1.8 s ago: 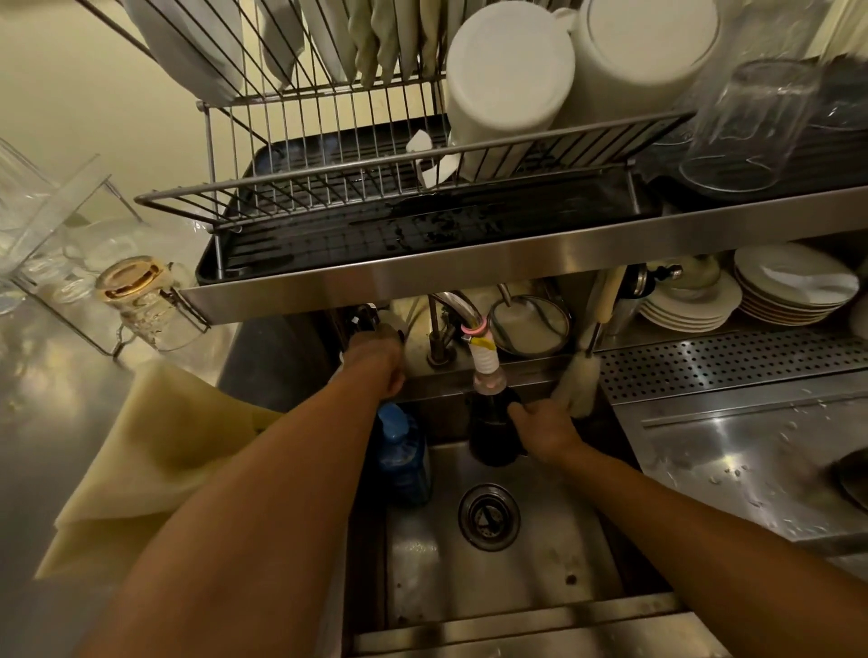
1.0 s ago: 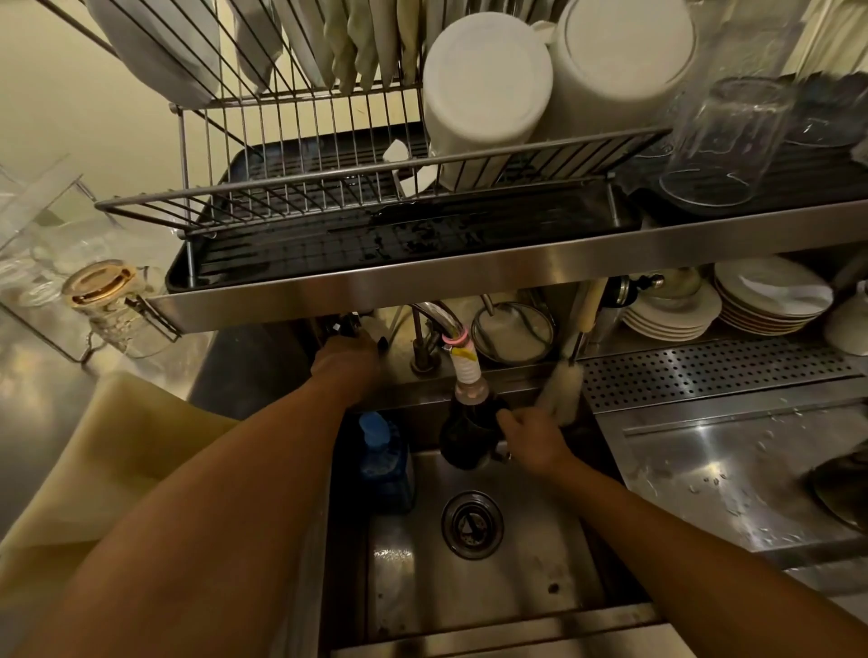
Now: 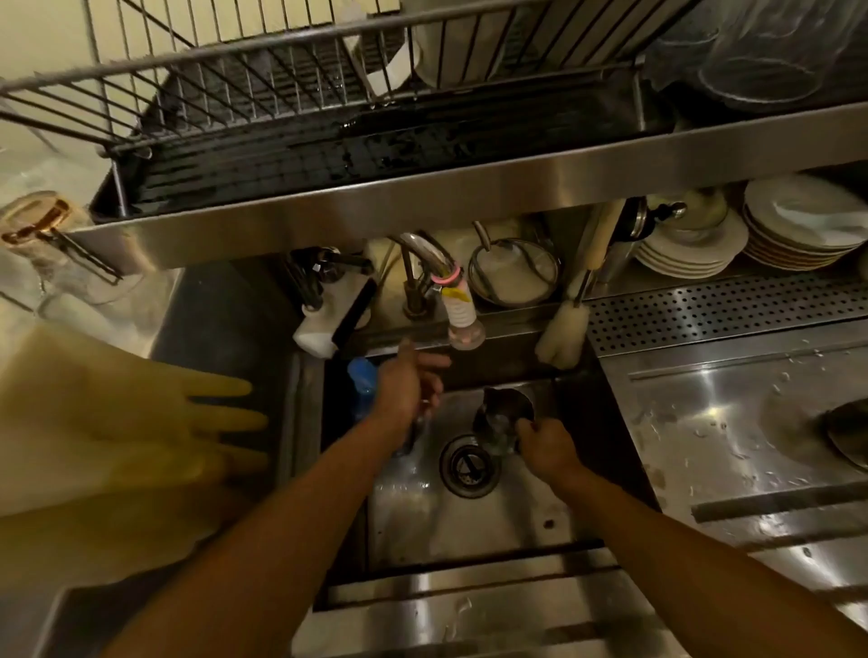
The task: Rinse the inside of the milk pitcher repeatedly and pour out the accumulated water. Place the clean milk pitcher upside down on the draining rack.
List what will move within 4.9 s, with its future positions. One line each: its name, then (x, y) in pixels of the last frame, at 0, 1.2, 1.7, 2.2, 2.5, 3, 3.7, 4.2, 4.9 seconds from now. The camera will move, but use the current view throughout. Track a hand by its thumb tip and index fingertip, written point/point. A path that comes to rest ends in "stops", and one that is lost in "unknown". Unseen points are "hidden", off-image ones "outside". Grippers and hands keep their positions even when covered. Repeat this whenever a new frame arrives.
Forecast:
small steel milk pitcher: (502, 421) (458, 431) (496, 450) (501, 460) (489, 467) (523, 485) (512, 476) (487, 456) (558, 433)
left hand: (406, 339)/(447, 364) (485, 455)/(453, 411) (515, 491)/(489, 416) (460, 507)/(461, 462) (497, 509)/(486, 436) (493, 504)/(514, 440) (500, 473)/(537, 434) (472, 468)/(512, 432) (571, 502)/(573, 440)
right hand: (519, 419)/(517, 443) (561, 445)/(556, 451) (523, 444)/(526, 447) (520, 467)/(524, 468) (509, 467)/(511, 481) (580, 452)/(577, 448) (562, 471)/(567, 451) (541, 489)/(546, 464) (566, 465)/(590, 413)

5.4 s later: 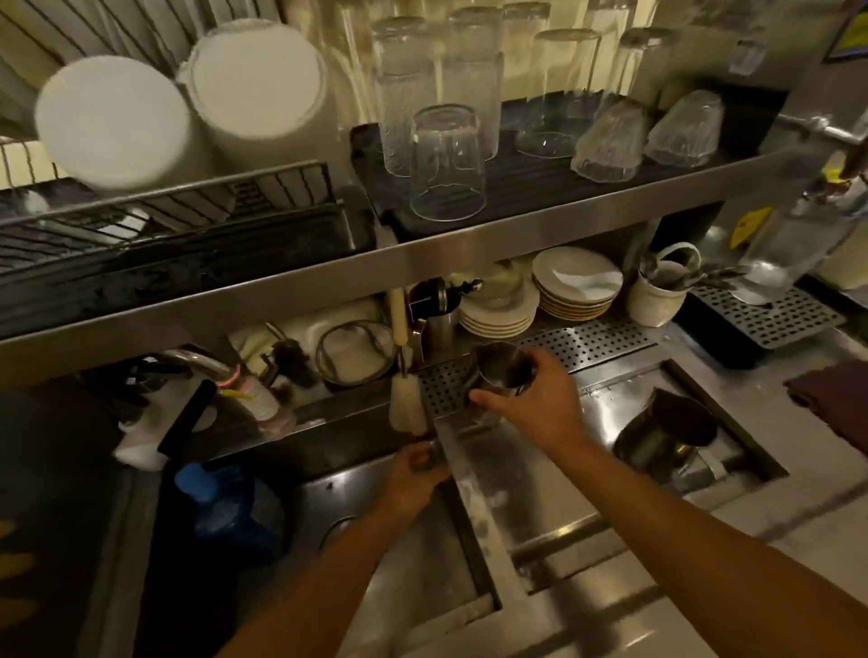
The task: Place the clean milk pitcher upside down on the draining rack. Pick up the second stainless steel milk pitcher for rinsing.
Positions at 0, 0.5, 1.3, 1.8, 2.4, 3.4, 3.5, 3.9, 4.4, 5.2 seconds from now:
small steel milk pitcher: (496, 379) (493, 360) stops
large steel milk pitcher: (666, 436) (666, 436) (666, 436) (629, 424) (394, 488) (322, 484) (322, 478) (310, 472) (303, 466) (306, 457)
chrome faucet lever: (159, 371) (159, 371) (159, 371) (159, 371) (159, 371) (159, 371) (159, 371) (152, 376) (141, 385) (135, 384)
left hand: (452, 471)/(439, 448) (452, 447)/(446, 435) (564, 431)/(568, 406) (583, 474)/(571, 422) (434, 528)/(386, 459) (257, 464)/(249, 429) (230, 416)/(228, 404) (179, 358)/(206, 361) (136, 398)/(171, 398) (132, 399)/(165, 401)
right hand: (472, 397)/(509, 356) (474, 372)/(502, 334) (609, 402)/(631, 346) (619, 440)/(634, 365) (364, 542)/(371, 428) (327, 472)/(337, 499) (328, 467)/(337, 493) (314, 454)/(326, 480) (310, 449)/(317, 483) (312, 440)/(315, 469)

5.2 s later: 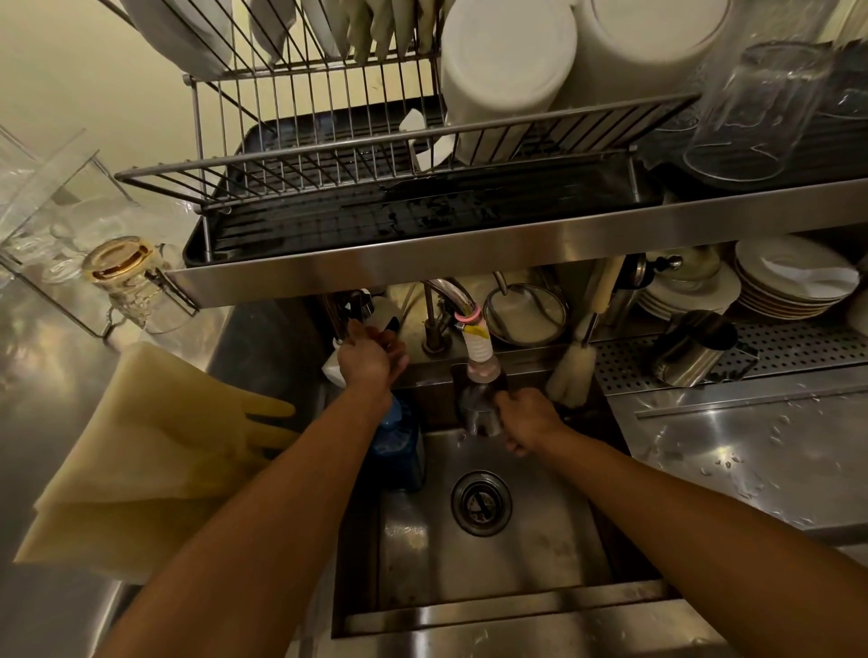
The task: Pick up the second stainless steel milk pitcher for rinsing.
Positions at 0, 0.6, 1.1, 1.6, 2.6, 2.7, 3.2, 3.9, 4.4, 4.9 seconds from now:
large steel milk pitcher: (480, 406) (474, 399) (476, 406) (480, 422) (479, 414) (485, 412) (484, 410) (479, 418) (470, 449) (481, 459)
left hand: (356, 323)/(381, 329) (388, 335)/(397, 334) (455, 417)/(450, 383) (456, 416)/(452, 391) (473, 431)/(463, 380) (470, 428)/(466, 382) (447, 431)/(444, 404) (434, 403)/(449, 420) (458, 419)/(468, 441) (437, 459)/(444, 470)
right hand: (498, 390)/(496, 418) (508, 386)/(505, 414) (501, 404)/(500, 431) (503, 423)/(494, 430) (494, 401)/(495, 436) (508, 403)/(506, 428) (515, 396)/(516, 424) (501, 415)/(516, 441) (482, 452)/(499, 460) (520, 516)/(513, 488)

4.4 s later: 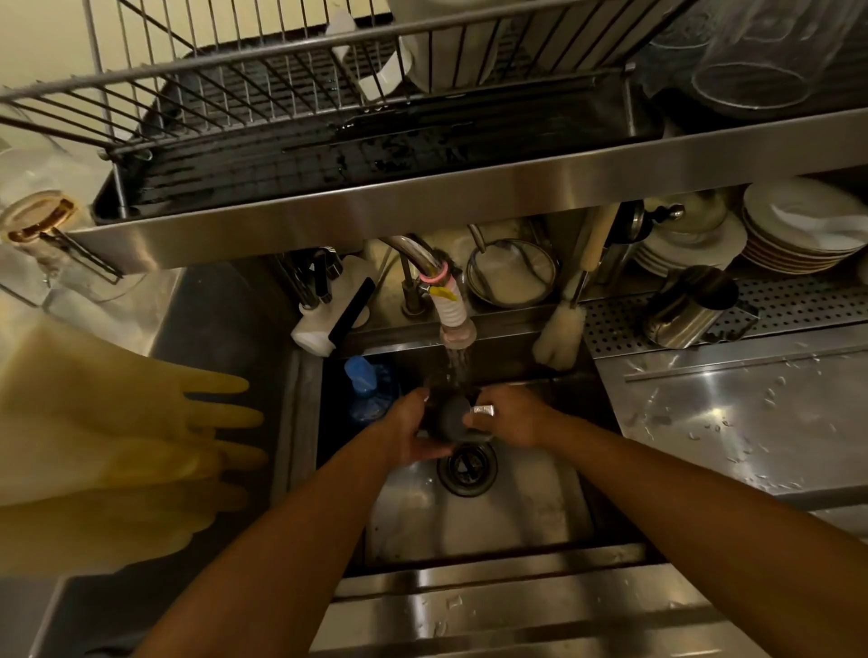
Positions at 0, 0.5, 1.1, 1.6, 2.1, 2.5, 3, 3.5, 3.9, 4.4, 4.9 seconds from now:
large steel milk pitcher: (450, 417) (463, 424) (461, 378) (465, 366) (466, 377) (455, 365) (461, 387) (475, 378) (460, 365) (473, 382) (491, 387)
left hand: (437, 385)/(449, 407) (417, 427)/(424, 437) (443, 357)/(447, 372) (444, 337)/(443, 334) (489, 386)/(434, 341) (483, 380)/(439, 338) (470, 412)/(431, 351) (479, 402)/(451, 356) (485, 402)/(444, 343) (487, 406)/(458, 362) (498, 407)/(468, 366)
right hand: (462, 420)/(480, 427) (501, 482)/(495, 454) (478, 435)/(476, 420) (483, 420)/(482, 407) (506, 429)/(511, 413) (475, 398)/(475, 389) (489, 367)/(485, 386) (494, 359)/(488, 375) (489, 352)/(491, 379) (476, 361)/(491, 386) (486, 357)/(514, 382)

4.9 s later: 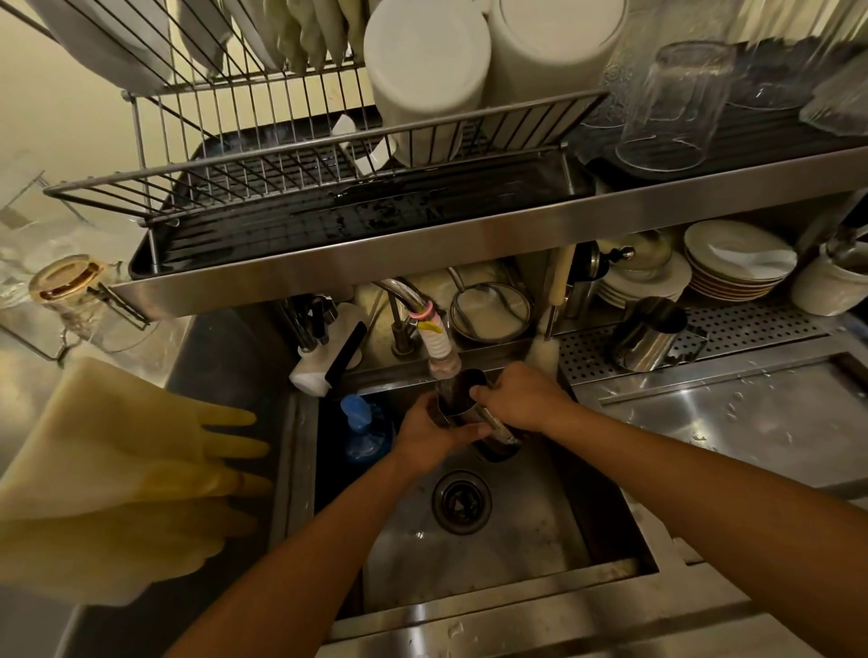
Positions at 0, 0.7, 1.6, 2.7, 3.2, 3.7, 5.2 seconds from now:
large steel milk pitcher: (477, 414) (441, 402) (451, 400) (444, 419) (453, 419) (473, 465) (480, 472)
left hand: (485, 431)/(455, 397) (461, 428)/(426, 370) (418, 421)/(412, 395) unknown
right hand: (471, 385)/(497, 406) (473, 387)/(478, 406) (486, 401)/(488, 415) (468, 398)/(480, 425) (480, 410)/(484, 439) (503, 451)/(511, 475) (534, 484)/(530, 490)

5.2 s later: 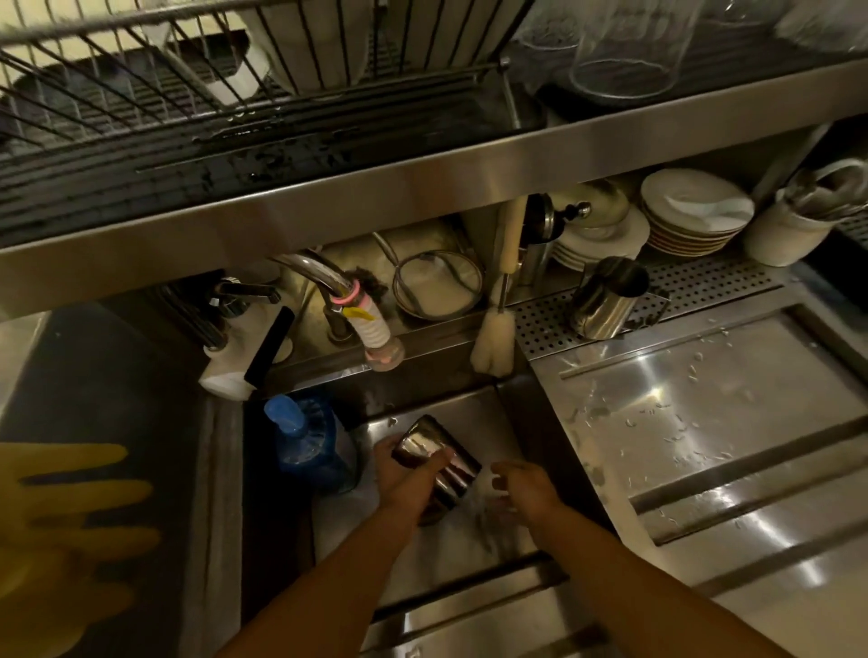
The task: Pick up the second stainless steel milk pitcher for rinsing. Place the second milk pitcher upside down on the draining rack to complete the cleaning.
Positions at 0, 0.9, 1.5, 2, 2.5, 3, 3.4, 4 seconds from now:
large steel milk pitcher: (435, 465) (428, 454) (404, 423) (384, 402) (392, 398) (392, 394) (384, 396) (437, 438)
chrome faucet lever: (247, 290) (247, 290) (247, 290) (236, 300) (232, 303) (230, 300) (233, 299) (244, 292)
left hand: (454, 450)/(406, 429) (423, 423)/(412, 433) (311, 334)/(331, 339) (256, 287)/(262, 276) (225, 313)/(261, 311) (238, 318)/(276, 314) (263, 310)/(290, 336) (298, 300)/(342, 326)
right hand: (495, 471)/(491, 475) (458, 464)/(453, 446) (418, 382)/(432, 412) (403, 372)/(413, 405) (421, 382)/(424, 414) (415, 377)/(418, 406) (400, 374)/(411, 408) (454, 428)/(464, 451)

